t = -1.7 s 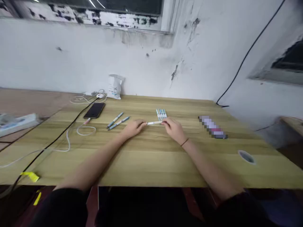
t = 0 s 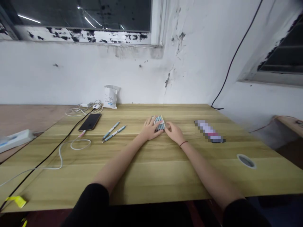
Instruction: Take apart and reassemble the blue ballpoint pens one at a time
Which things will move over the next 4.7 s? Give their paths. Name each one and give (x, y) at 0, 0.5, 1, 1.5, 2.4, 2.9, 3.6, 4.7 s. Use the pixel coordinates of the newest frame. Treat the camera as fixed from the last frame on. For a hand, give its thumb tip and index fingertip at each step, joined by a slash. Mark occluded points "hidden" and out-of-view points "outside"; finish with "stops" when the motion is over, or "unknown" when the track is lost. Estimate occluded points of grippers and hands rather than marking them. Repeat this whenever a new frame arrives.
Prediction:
blue and white ballpoint pen: (115, 133) (114, 134) (146, 128) (149, 131) (148, 134) stops
left hand: (162, 131)/(162, 121) (129, 126)/(128, 127) (139, 120)/(138, 118) (139, 128)/(143, 126) (148, 137)/(149, 131) (148, 136)/(150, 131) (148, 136)/(149, 134) (147, 137)/(152, 132)
right hand: (166, 128)/(166, 124) (167, 128)/(166, 123) (152, 136)/(152, 141) (160, 135)/(161, 140) (157, 134)/(157, 135) (155, 134)/(155, 134) (156, 133)/(155, 134) (157, 132)/(156, 132)

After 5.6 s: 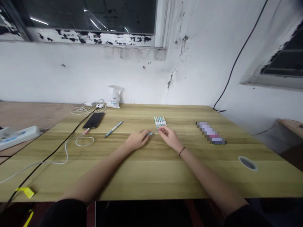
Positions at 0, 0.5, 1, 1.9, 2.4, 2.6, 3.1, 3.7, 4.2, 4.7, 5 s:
right hand: (160, 132)/(158, 131) (159, 133)/(158, 132) (158, 134)/(157, 133) (159, 133)/(158, 132) (157, 134)/(156, 133) (157, 134)/(156, 133) (156, 134)/(156, 138) (156, 135)/(157, 139) (156, 137)/(157, 139) stops

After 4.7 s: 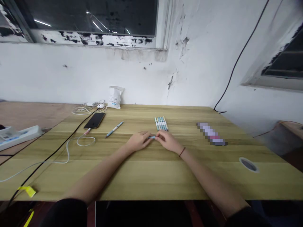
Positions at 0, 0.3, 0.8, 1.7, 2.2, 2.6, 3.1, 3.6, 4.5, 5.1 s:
blue and white ballpoint pen: (151, 137) (151, 137) (151, 137) (150, 135) (160, 124) (169, 120) (171, 124) stops
blue and white ballpoint pen: (115, 129) (115, 129) (115, 129) (115, 129) (115, 129) (115, 129) (115, 129) (115, 129) (119, 131) (145, 127)
left hand: (153, 140)/(154, 137) (152, 139)/(154, 137) (152, 139)/(154, 137) (149, 136)/(149, 136) (148, 136)/(149, 130) (147, 136)/(148, 133) (147, 137)/(148, 133) (147, 136)/(148, 133) (130, 124)/(130, 123) (140, 121)/(138, 118)
right hand: (156, 137)/(157, 139) (156, 138)/(157, 139) (156, 137)/(158, 141) (158, 135)/(160, 141) (167, 127)/(168, 131) (173, 123)/(173, 127) (173, 129)/(174, 131) (170, 129)/(169, 128) (168, 129)/(166, 127) (153, 137)/(151, 141)

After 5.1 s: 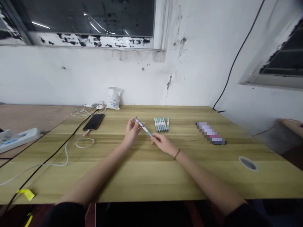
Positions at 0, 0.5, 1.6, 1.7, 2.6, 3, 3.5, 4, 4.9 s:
blue and white ballpoint pen: (144, 127) (153, 131) (143, 136) stops
left hand: (139, 122)/(137, 118) (142, 130)/(144, 127) (150, 138)/(153, 135) (150, 138)/(153, 135) (152, 138)/(153, 136) (148, 137)/(153, 132) (148, 139)/(154, 133) (148, 138)/(154, 133) (151, 139)/(152, 136)
right hand: (152, 138)/(150, 141) (161, 135)/(161, 139) (156, 135)/(155, 138) (156, 136)/(155, 138) (155, 136)/(155, 135) (156, 135)/(155, 133) (157, 134)/(156, 132) stops

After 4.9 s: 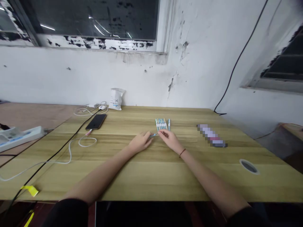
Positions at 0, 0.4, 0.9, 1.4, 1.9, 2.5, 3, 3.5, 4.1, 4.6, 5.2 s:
blue and white ballpoint pen: (146, 137) (146, 137) (147, 137) (147, 137) (146, 137) (147, 136) (146, 136) (152, 132) (151, 131) (175, 115) (169, 125)
left hand: (152, 139)/(153, 136) (151, 138)/(155, 134) (151, 138)/(156, 134) (152, 139)/(156, 135) (151, 139)/(156, 136) (152, 140)/(156, 137) (150, 138)/(153, 137) (147, 133)/(148, 133) (146, 132)/(146, 129) (147, 135)/(147, 124) (146, 136)/(147, 132)
right hand: (159, 133)/(157, 133) (161, 132)/(158, 132) (158, 135)/(156, 133) (158, 135)/(159, 140) (157, 138)/(157, 136) (156, 139)/(158, 139) (157, 138)/(158, 139) (163, 131)/(162, 134) (161, 134)/(160, 136) (180, 122)/(180, 124) (169, 130)/(171, 133)

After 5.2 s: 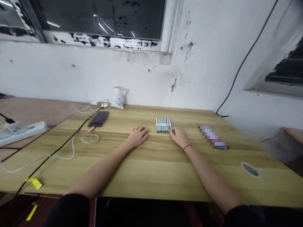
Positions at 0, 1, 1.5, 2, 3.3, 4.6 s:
left hand: (148, 135)/(149, 131) (152, 140)/(148, 144) (153, 140)/(148, 144) (153, 140)/(149, 143) (153, 132)/(151, 135) (151, 126)/(153, 122)
right hand: (171, 130)/(172, 133) (158, 140)/(162, 145) (158, 140)/(162, 145) (158, 139)/(162, 145) (158, 137)/(158, 139) (154, 127)/(160, 122)

